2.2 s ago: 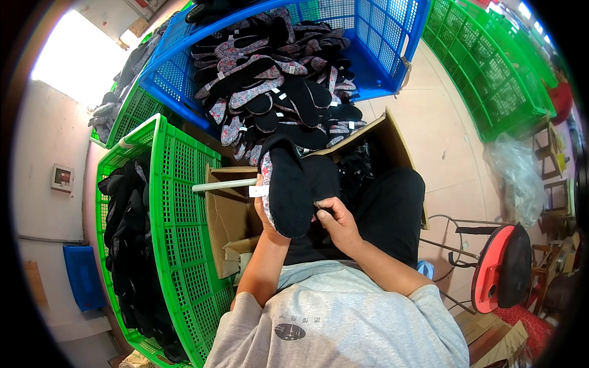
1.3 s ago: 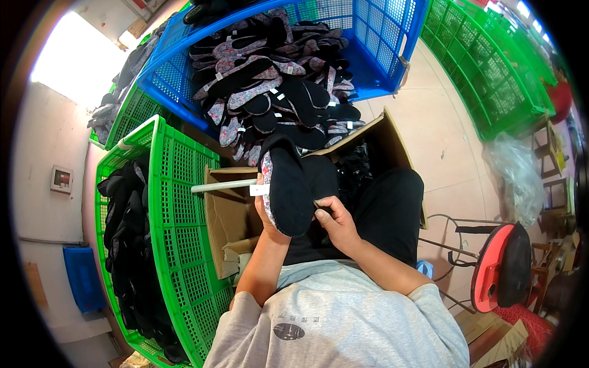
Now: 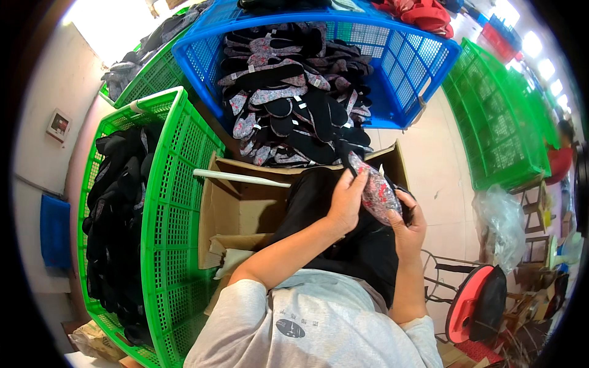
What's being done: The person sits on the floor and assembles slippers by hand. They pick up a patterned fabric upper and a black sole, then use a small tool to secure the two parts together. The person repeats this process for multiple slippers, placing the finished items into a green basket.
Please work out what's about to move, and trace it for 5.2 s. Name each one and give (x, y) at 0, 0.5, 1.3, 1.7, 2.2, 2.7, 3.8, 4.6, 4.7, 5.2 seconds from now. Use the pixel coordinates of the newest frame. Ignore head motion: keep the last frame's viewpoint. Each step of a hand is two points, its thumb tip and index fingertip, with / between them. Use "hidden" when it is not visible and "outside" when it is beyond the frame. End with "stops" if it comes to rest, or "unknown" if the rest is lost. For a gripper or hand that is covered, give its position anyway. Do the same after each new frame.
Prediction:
black slipper with floral lining: (374, 189) (349, 225) (330, 224) (331, 201) (334, 194) (323, 196) (322, 200) (331, 206) (331, 206) (325, 206)
small thread snips: (405, 212) (370, 231) (329, 202) (350, 179) (359, 174) (348, 185) (352, 199) (386, 201) (378, 203) (342, 213)
left hand: (363, 171)/(369, 172) (338, 204)/(343, 210) (320, 209)/(315, 210) (323, 209)/(315, 202) (334, 205)/(322, 200) (322, 199)/(314, 201) (303, 201)/(302, 199) (326, 217)/(323, 202) (327, 218)/(324, 203) (316, 195)/(311, 186)
right hand: (385, 213)/(394, 194) (354, 230)/(361, 218) (326, 215)/(328, 211) (331, 186)/(331, 185) (339, 176)/(338, 174) (332, 181)/(333, 178) (335, 200)/(336, 192) (375, 202)/(374, 197) (357, 207)/(359, 199) (344, 220)/(339, 207)

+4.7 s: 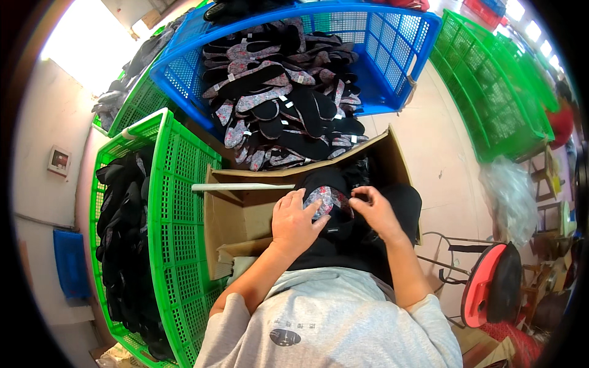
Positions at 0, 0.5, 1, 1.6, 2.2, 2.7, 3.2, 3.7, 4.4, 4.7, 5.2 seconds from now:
black slipper with floral lining: (326, 203) (322, 204) (318, 203) (316, 206) (313, 215) (326, 220) (347, 217) (320, 218) (315, 215) (312, 216) (305, 206)
small thread snips: (375, 194) (340, 208) (345, 211) (350, 213) (352, 221) (344, 213) (350, 213) (357, 213) (361, 213) (354, 216) (370, 206)
left hand: (323, 216)/(318, 201) (311, 194)/(305, 186) (301, 178)/(298, 174) (290, 187)/(294, 181) (287, 176)/(289, 158) (329, 193)/(315, 171) (359, 226)/(332, 188) (307, 176)/(292, 167) (287, 172)/(286, 171) (290, 173)/(280, 169) (270, 176)/(273, 164)
right hand: (354, 201)/(355, 192) (342, 215)/(336, 203) (337, 212)/(331, 200) (343, 222)/(338, 210) (345, 236)/(337, 223) (330, 221)/(330, 214) (342, 217)/(336, 207) (343, 215)/(338, 213) (343, 218)/(343, 210) (337, 219)/(337, 211) (352, 205)/(353, 205)

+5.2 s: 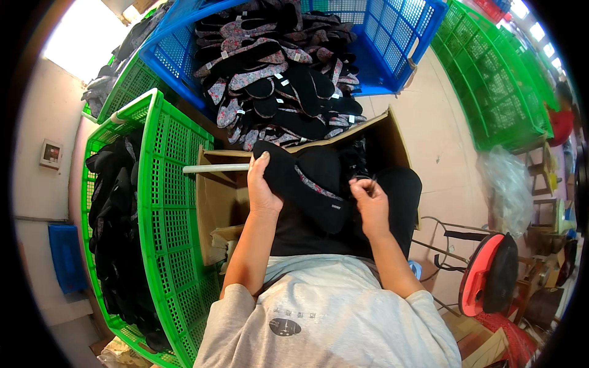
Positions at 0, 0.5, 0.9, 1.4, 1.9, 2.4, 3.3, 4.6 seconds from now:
black slipper with floral lining: (303, 188) (297, 189) (311, 191) (324, 169) (318, 172) (316, 167) (315, 199) (302, 208)
small thread snips: (371, 189) hidden hidden hidden hidden (351, 186) (378, 183) (371, 196)
left hand: (267, 155)/(269, 143) (247, 158)/(256, 133) (269, 157)/(267, 136) (336, 208)/(334, 196) (337, 204)/(341, 197) (344, 214)/(344, 198) (286, 234)/(295, 223) (347, 205)/(340, 218)
right hand: (353, 187)/(353, 187) (339, 194)/(315, 204) (344, 197)/(310, 206) (344, 184)/(333, 183) (351, 181)/(335, 182) (350, 188)/(339, 182) (365, 180)/(362, 182) (361, 192)/(355, 193)

